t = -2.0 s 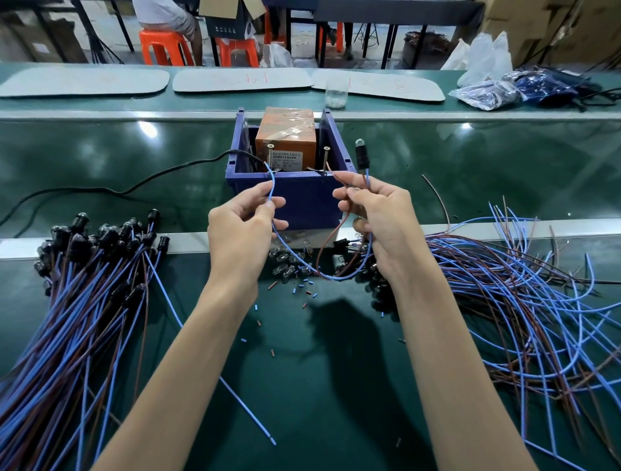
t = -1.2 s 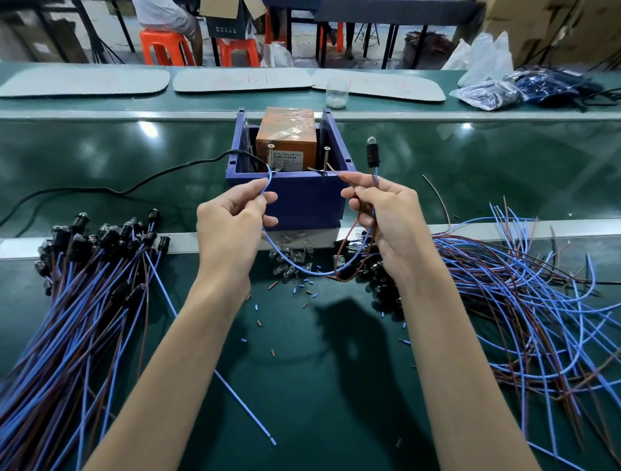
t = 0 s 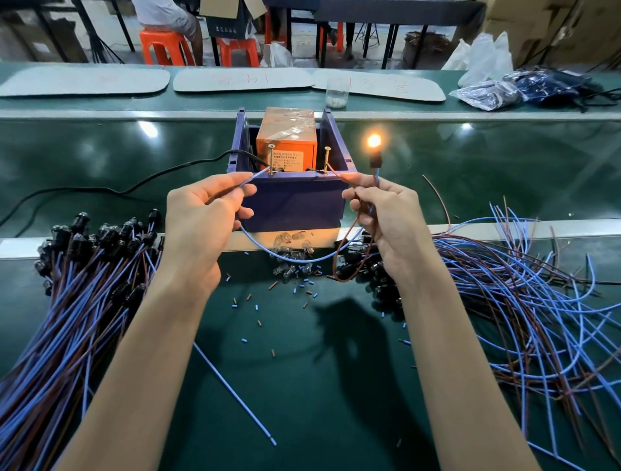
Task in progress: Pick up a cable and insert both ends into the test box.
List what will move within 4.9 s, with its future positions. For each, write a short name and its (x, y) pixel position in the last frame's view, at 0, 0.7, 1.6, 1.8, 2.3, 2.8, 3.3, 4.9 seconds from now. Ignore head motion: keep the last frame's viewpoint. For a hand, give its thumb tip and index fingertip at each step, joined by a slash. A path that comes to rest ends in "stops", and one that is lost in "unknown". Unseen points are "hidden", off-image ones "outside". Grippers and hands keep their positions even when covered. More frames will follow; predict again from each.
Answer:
blue and brown cable with black bulb socket: (316, 260) (326, 253) (440, 239) hidden hidden hidden hidden hidden
blue and brown cable with black bulb socket: (196, 346) (196, 346) (196, 346) (197, 330) (162, 345) (178, 335) (176, 299) (253, 211)
left hand: (236, 189)/(251, 169) (270, 207)/(310, 207) (186, 314)/(186, 296) (193, 308)/(189, 307) (192, 321)/(184, 308) (175, 273)/(160, 278) (163, 186)/(166, 199) (125, 148)/(168, 161)
right hand: (356, 193)/(342, 179) (388, 140)/(367, 143) (396, 252)/(399, 234) (410, 244)/(393, 223) (301, 248)/(290, 232) (300, 246)/(291, 233) (290, 244)/(283, 233) (415, 105)/(402, 145)

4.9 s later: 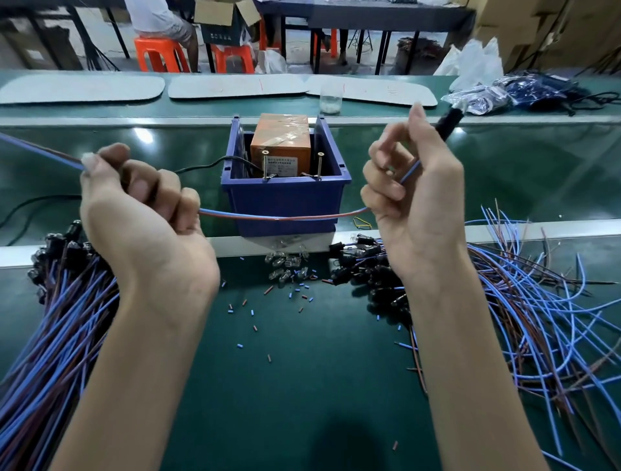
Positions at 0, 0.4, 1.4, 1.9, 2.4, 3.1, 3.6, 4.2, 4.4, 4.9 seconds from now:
blue and brown cable with black bulb socket: (243, 217) (275, 259) (300, 287) (300, 288) (288, 287) (289, 282) (284, 296) (269, 299) (266, 302) (271, 301)
left hand: (117, 156)/(160, 168) (236, 129)/(245, 203) (302, 180)/(311, 201) (312, 191)/(310, 212) (302, 197)/(299, 222) (304, 194)/(303, 219) (301, 209)/(288, 238) (285, 224)/(272, 251) (279, 224)/(266, 249) (295, 211)/(278, 225)
right hand: (403, 111)/(390, 150) (367, 117)/(331, 136) (317, 182)/(312, 180) (311, 193)/(317, 195) (297, 208)/(296, 206) (302, 197)/(306, 207) (293, 214)/(305, 219) (283, 236)/(288, 243) (279, 237)/(285, 245) (291, 203)/(279, 231)

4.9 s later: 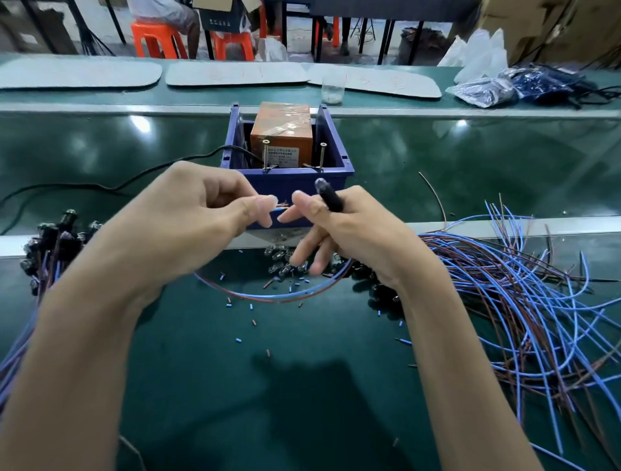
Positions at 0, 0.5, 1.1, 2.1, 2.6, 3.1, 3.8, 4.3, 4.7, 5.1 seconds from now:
blue and brown cable with black bulb socket: (272, 297) (289, 289) (304, 283) (325, 271) (327, 267) (324, 273) (322, 276) (329, 269) (335, 264) (335, 262)
left hand: (297, 204)/(280, 218) (255, 170)/(272, 171) (267, 137)/(277, 126) (314, 172)/(318, 160) (247, 187)/(242, 176) (259, 195)/(246, 183) (252, 201)/(264, 179) (236, 203)/(257, 184) (231, 204)/(252, 185) (227, 205)/(250, 185)
right hand: (293, 195)/(280, 224) (305, 160)/(289, 173) (271, 192)/(273, 193) (328, 143)/(326, 161) (365, 169)/(359, 166) (343, 191)/(343, 168) (333, 188)/(326, 166) (350, 193)/(336, 170) (363, 195)/(345, 178) (366, 197)/(345, 181)

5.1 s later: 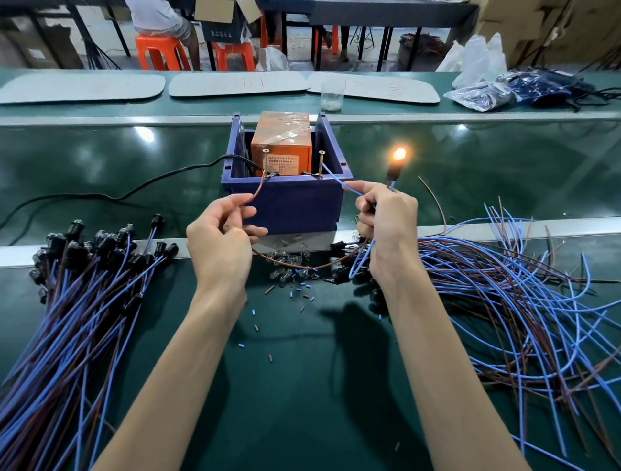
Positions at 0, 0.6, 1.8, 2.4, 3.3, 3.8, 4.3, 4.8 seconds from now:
blue and brown cable with black bulb socket: (335, 267) (335, 266) (334, 266) (340, 283) (353, 231) (330, 159) (588, 202) (486, 242)
left hand: (229, 212)/(250, 193) (230, 211)/(252, 192) (235, 209)/(257, 191) (293, 208)/(310, 200) (165, 201)/(189, 189) (144, 181)/(123, 151) (187, 181)/(192, 163) (203, 186)/(212, 170)
right hand: (364, 203)/(343, 187) (363, 202)/(342, 187) (359, 203)/(339, 189) (351, 192)/(324, 182) (394, 152)/(372, 164) (407, 134)/(389, 106) (581, 156)/(604, 129) (408, 212)/(388, 207)

